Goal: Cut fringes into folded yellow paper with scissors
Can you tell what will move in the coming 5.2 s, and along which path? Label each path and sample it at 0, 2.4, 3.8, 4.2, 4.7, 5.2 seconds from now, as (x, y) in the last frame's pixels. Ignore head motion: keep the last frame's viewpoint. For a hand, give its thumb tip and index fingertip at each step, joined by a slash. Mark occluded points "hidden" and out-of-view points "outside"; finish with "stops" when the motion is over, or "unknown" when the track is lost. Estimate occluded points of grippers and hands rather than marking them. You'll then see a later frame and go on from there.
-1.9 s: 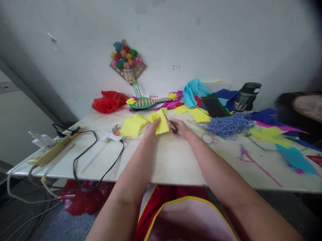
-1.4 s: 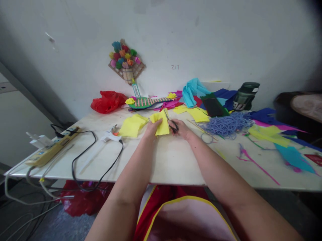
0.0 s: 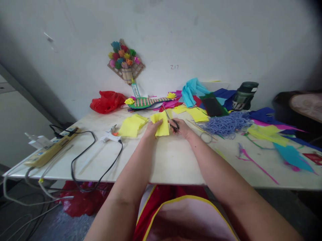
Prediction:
black-handled scissors: (172, 123) (172, 120) (173, 131) stops
left hand: (164, 120)/(163, 120) (161, 119)/(160, 118) (166, 121)/(166, 119) (159, 118)/(159, 119) (155, 116)/(154, 124) (160, 119)/(160, 120)
right hand: (169, 121)/(169, 124) (172, 123)/(174, 121) (168, 121)/(172, 127) (173, 119)/(177, 124) (174, 117)/(176, 124) (175, 117)/(177, 123)

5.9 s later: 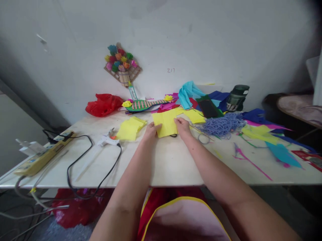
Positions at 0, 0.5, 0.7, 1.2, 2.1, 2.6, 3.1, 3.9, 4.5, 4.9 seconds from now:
yellow paper sheet: (165, 124) (165, 123) (166, 123) (168, 122) (182, 114) (182, 114) (183, 115) (184, 115) (183, 117) (181, 117)
yellow paper sheet: hidden hidden hidden (161, 120) (167, 120) (150, 115) (136, 121) (137, 125) stops
left hand: (163, 124)/(163, 122) (164, 125)/(162, 121) (164, 125)/(162, 121) (163, 124)/(164, 121) (160, 125)/(160, 122) (146, 121)/(144, 118) (136, 125)/(124, 122) (155, 130)/(158, 128) (150, 127)/(150, 122) (143, 126)/(136, 122)
right hand: (175, 119)/(175, 122) (174, 120)/(175, 115) (174, 120)/(175, 118) (176, 118)/(179, 123) (190, 115)/(190, 118) (190, 115)/(190, 116) (192, 115)/(192, 115) (192, 116)/(193, 116) (188, 117)/(190, 117) (186, 118)/(188, 118)

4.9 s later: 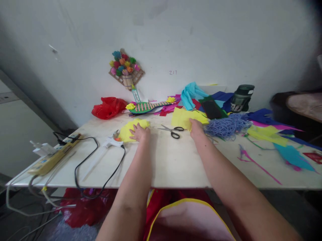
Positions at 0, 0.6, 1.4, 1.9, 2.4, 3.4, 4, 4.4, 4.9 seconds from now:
black-handled scissors: (173, 131) (173, 131) (173, 131) (173, 131) (173, 131) (171, 123) (171, 119) (167, 119) (154, 126)
yellow paper sheet: (184, 118) (174, 128) (177, 125) (183, 118) (169, 123) (148, 114) (157, 122) (159, 122) (149, 119)
left hand: (146, 128)/(139, 124) (158, 128)/(159, 126) (160, 127)/(161, 128) (158, 122)/(159, 126) (166, 124)/(166, 125) (146, 120)/(145, 119) (161, 123)/(163, 122) (164, 122)/(163, 122) (153, 120)/(152, 120)
right hand: (189, 119)/(191, 119) (179, 124)/(180, 125) (182, 122)/(185, 125) (188, 118)/(190, 119) (174, 121)/(176, 124) (178, 128)/(176, 127) (173, 125)/(172, 124) (167, 130)/(164, 129) (160, 136)/(157, 131)

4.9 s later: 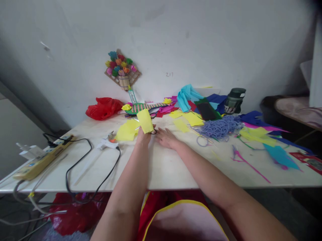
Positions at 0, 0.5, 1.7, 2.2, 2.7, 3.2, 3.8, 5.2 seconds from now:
black-handled scissors: (150, 128) (158, 126) (167, 133) (167, 133) (175, 128) stops
yellow paper sheet: (145, 120) (153, 123) (161, 127) (163, 127) (163, 125) (163, 128) (163, 131) (164, 131)
left hand: (149, 122)/(148, 121) (157, 126)/(157, 124) (163, 127)/(164, 126) (166, 129)/(166, 129) (161, 128)/(160, 131) unknown
right hand: (156, 138)/(154, 133) (173, 127)/(176, 128) (183, 124)/(183, 125) (166, 129)/(165, 133) (179, 126)/(178, 128) (185, 124)/(187, 123) (190, 122)/(193, 120) unknown

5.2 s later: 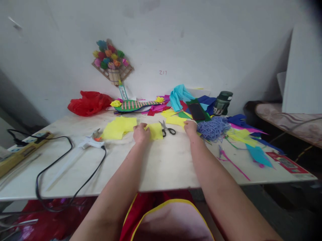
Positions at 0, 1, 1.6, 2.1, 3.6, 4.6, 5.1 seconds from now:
yellow paper sheet: (155, 131) (155, 131) (155, 131) (155, 132) (152, 138) (152, 138) hidden
folded yellow paper: (178, 120) (178, 120) (175, 118) (174, 116) (154, 124) (160, 123) (157, 123)
left hand: (148, 128)/(147, 125) (148, 129)/(147, 126) (148, 128)/(147, 125) (149, 128)/(148, 125) (152, 121)/(153, 123) (158, 124)/(156, 123) (154, 125)/(155, 121)

